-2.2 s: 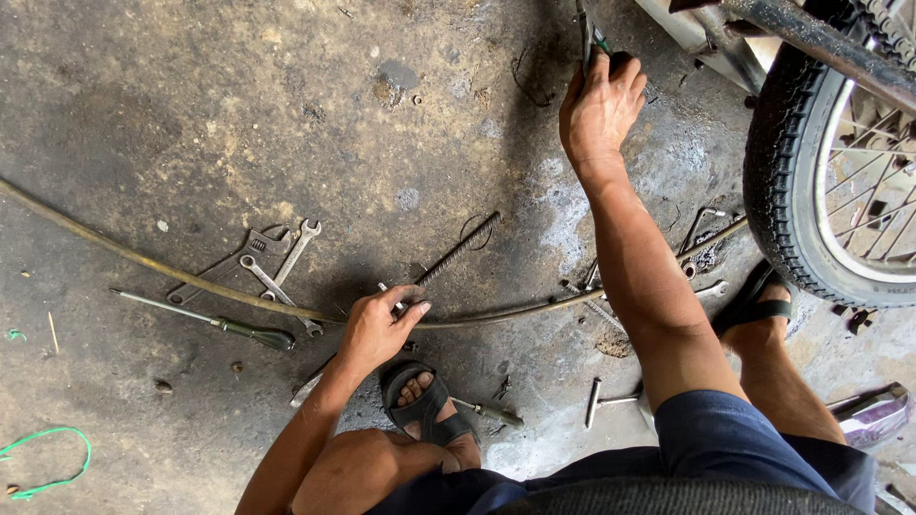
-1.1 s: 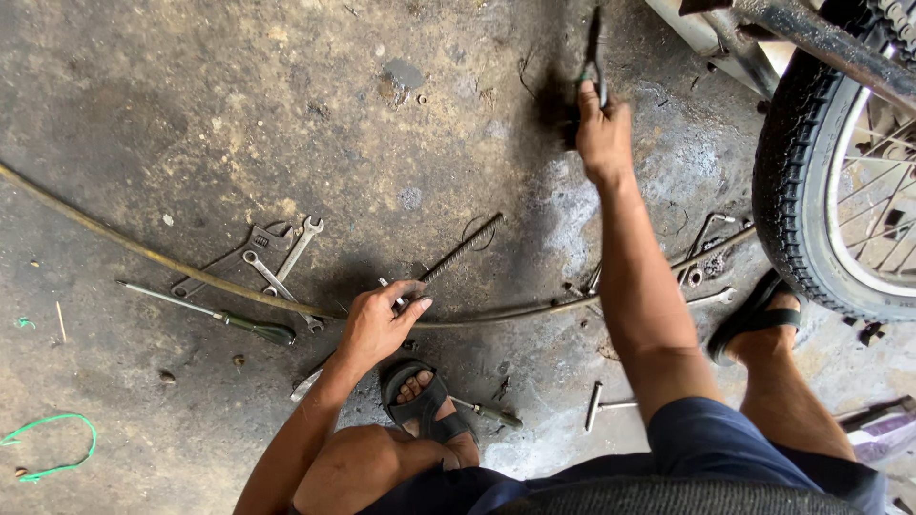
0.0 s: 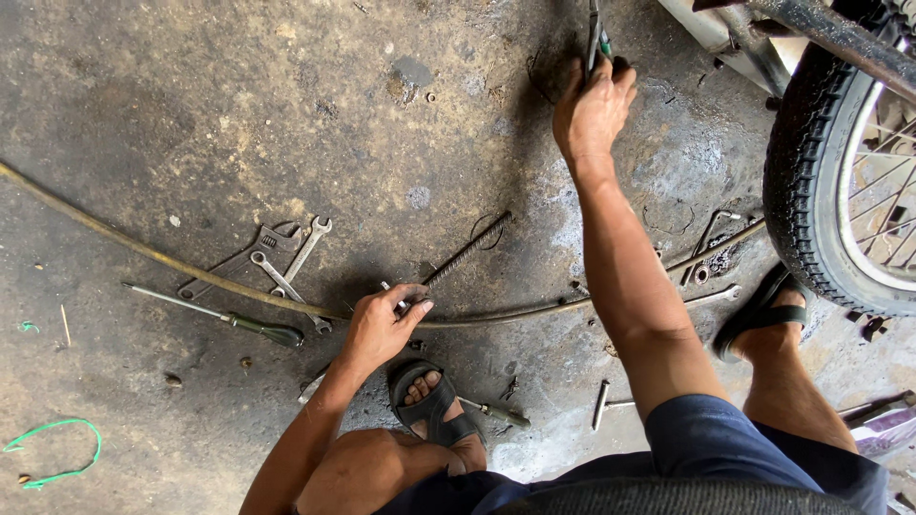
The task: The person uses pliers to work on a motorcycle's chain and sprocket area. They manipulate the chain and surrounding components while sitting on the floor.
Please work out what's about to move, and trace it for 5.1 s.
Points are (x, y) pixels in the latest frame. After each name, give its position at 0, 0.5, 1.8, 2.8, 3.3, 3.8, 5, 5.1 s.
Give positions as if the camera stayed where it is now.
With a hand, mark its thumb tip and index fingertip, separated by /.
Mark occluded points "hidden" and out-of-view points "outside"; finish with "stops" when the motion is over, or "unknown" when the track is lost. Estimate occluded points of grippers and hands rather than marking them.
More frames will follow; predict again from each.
green-handled pliers: (597, 39) (596, 30) (609, 30) (582, 40) (570, 33) (613, 29) (631, 21) (630, 21)
small shiny metal cylinder: (394, 296) (390, 300) (396, 294) (393, 294) (411, 287) (409, 294) (386, 303) (383, 306)
left hand: (429, 305)/(423, 291) (425, 308)/(419, 296) (431, 303)/(424, 289) (428, 303)/(419, 289) (446, 296)/(438, 284) (443, 305)/(438, 290) (420, 314)/(416, 297) (417, 317)/(414, 299)
right hand: (579, 61)/(590, 65) (589, 47)/(579, 85) (601, 87)/(622, 60) (604, 51)/(585, 79) (585, 51)/(568, 82) (635, 103)/(630, 50) (620, 46)/(651, 36) (603, 46)/(636, 33)

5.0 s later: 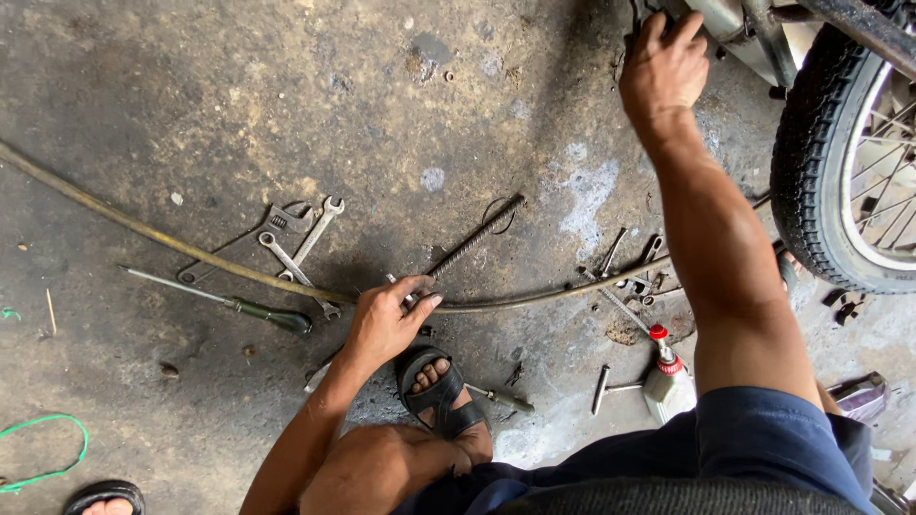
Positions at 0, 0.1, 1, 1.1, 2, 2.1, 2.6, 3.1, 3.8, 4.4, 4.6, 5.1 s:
green-handled pliers: (643, 11) (643, 11) (632, 13) (628, 11) (608, 23) (600, 18) (627, 24) (622, 12) (648, 43) (623, 31) (580, 37) (556, 19)
small shiny metal cylinder: (401, 289) (398, 292) (421, 280) (418, 280) (409, 282) (411, 282) (412, 282) (408, 282) (417, 281) (413, 283) (418, 276) (420, 273)
left hand: (437, 299)/(430, 283) (434, 302)/(429, 285) (456, 291)/(448, 277) (453, 291)/(445, 276) (445, 291)/(435, 278) (446, 291)/(436, 275) (447, 292)/(440, 278) (444, 292)/(435, 278) (451, 291)/(442, 277) (448, 293)/(440, 279) (453, 287)/(443, 275) (456, 283)/(446, 269)
right hand: (631, 36)/(662, 27) (617, 34)/(647, 23) (640, 72)/(647, 21) (629, 65)/(640, 20) (636, 33)/(614, 50) (613, 30)/(594, 43) (614, 49)/(605, 55) (626, 20)/(614, 50) (642, 62)/(618, 66) (607, 41)/(593, 47) (551, 48)/(555, 80) (543, 45)/(543, 63)

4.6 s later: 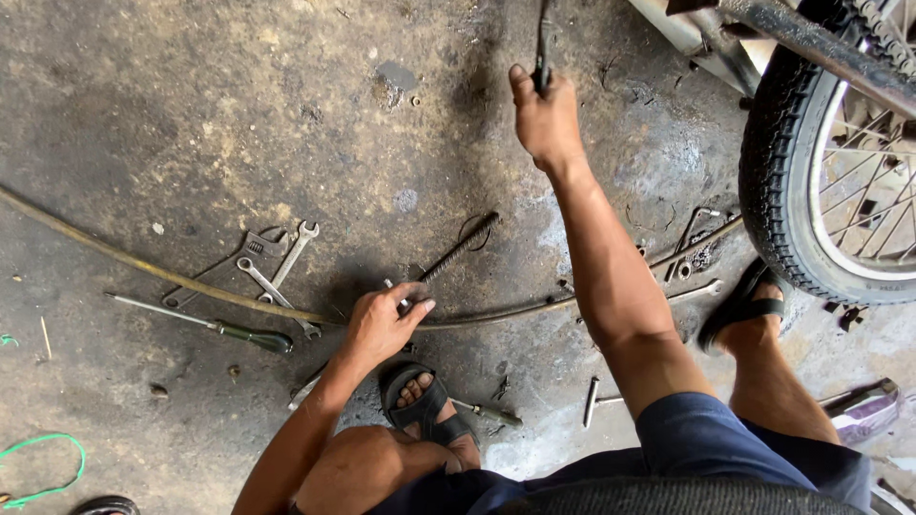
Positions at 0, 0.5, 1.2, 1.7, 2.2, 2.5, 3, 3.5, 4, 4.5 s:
green-handled pliers: (542, 57) (525, 38) (587, 31) (599, 29) (594, 65) (584, 39) (576, 54) (574, 46) (520, 70) (478, 89)
small shiny metal cylinder: (396, 295) (397, 292) (403, 300) (407, 301) (405, 306) (399, 309) (395, 317) (391, 315) (370, 306) (284, 316)
left hand: (431, 305)/(422, 293) (432, 301)/(425, 287) (439, 312)/(431, 298) (441, 311)/(431, 295) (438, 314)/(429, 301) (433, 319)/(424, 306) (429, 324)/(421, 309) (425, 324)/(419, 309) (406, 317)/(405, 301) (334, 322)/(331, 299)
right hand: (515, 69)/(520, 100) (512, 64)/(516, 81) (578, 58)/(569, 52) (594, 60)/(581, 34) (589, 87)/(576, 103) (581, 47)/(559, 44) (595, 28)/(586, 69) (591, 32)/(588, 71) (644, 60)/(647, 48) (473, 111)/(481, 130)

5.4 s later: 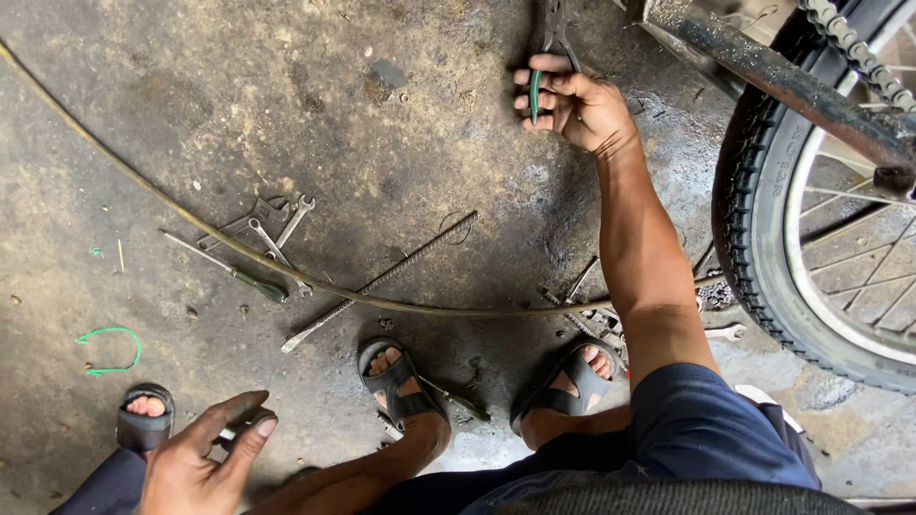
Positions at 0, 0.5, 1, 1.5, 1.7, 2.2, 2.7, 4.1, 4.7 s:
green-handled pliers: (551, 51) (547, 43) (550, 41) (561, 39) (548, 64) (567, 47) (564, 45) (576, 31) (581, 32)
small shiny metal cylinder: (233, 433) (233, 441) (233, 455) (227, 466) (221, 465) stops
left hand: (264, 427)/(259, 399) (265, 435)/(260, 410) (266, 448)/(262, 421) (256, 458)/(252, 429) (245, 462)/(238, 425) (248, 455)/(249, 423) (252, 465)/(250, 435) stops
right hand: (550, 86)/(530, 65) (545, 82)/(523, 56) (546, 78)/(526, 57) (550, 70)/(550, 68) (551, 89)/(552, 80) (565, 70)/(553, 71) (568, 71)/(549, 58) (572, 61)/(582, 39) (575, 72)/(605, 41)

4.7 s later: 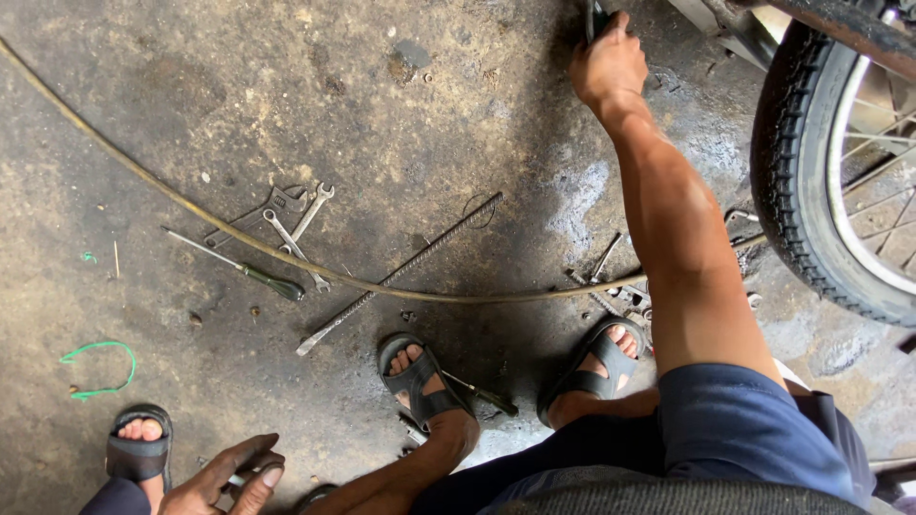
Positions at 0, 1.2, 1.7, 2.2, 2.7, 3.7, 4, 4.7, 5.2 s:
green-handled pliers: (594, 17) (600, 35) (588, 24) (581, 25) (582, 12) (592, 24) (595, 27) (593, 37) (588, 22)
small shiny metal cylinder: (240, 481) (262, 454) (264, 455) (268, 446) (266, 454) (254, 447) (252, 448) (251, 474) (258, 473)
left hand: (272, 473)/(271, 437) (301, 454)/(301, 406) (299, 449)/(294, 414) (302, 439)/(296, 406) (299, 442)/(293, 413) (283, 438)/(278, 407) (282, 444)/(280, 406) (284, 468)/(283, 423) (291, 462)/(285, 426)
right hand: (589, 56)/(616, 25) (597, 58)/(582, 62) (598, 65)/(577, 39) (596, 51)/(579, 40) (599, 37)/(553, 31) (574, 53)/(568, 51) (597, 57)/(605, 15) (593, 58)/(576, 51) (593, 56)/(578, 39)

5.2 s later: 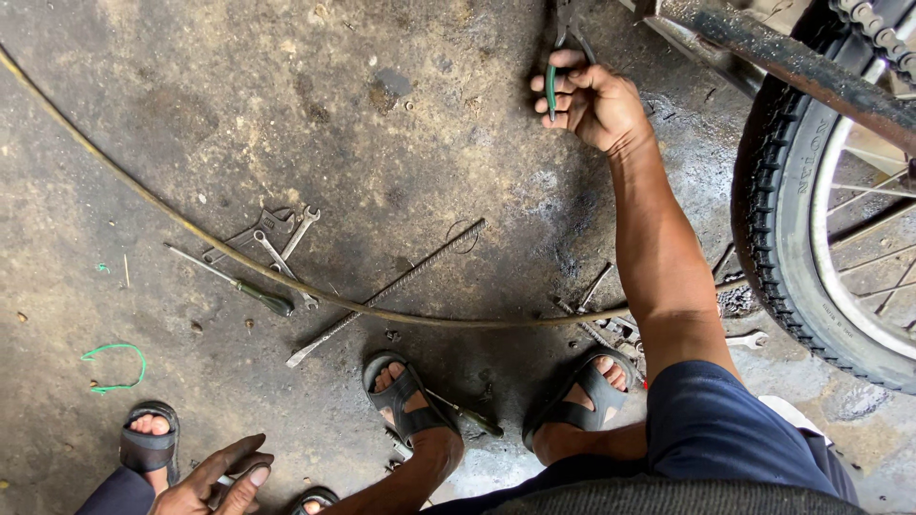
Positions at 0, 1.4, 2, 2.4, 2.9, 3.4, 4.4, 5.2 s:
green-handled pliers: (564, 46) (586, 42) (568, 83) (564, 59) (562, 49) stops
small shiny metal cylinder: (226, 482) (221, 448) (209, 446) (221, 449) (237, 452) (225, 466) stops
left hand: (259, 473)/(257, 437) (247, 450)/(251, 411) (236, 450)/(242, 402) (252, 441)/(254, 408) (269, 445)/(270, 417) (256, 457)/(256, 430) (259, 464)/(259, 435) (257, 465)/(256, 433)
right hand: (571, 81)/(554, 64) (602, 76)/(623, 39) (575, 83)/(574, 91) (574, 94)/(559, 74) (569, 87)/(553, 67) (567, 94)/(547, 68) (569, 91)/(545, 61) (560, 82)/(545, 77)

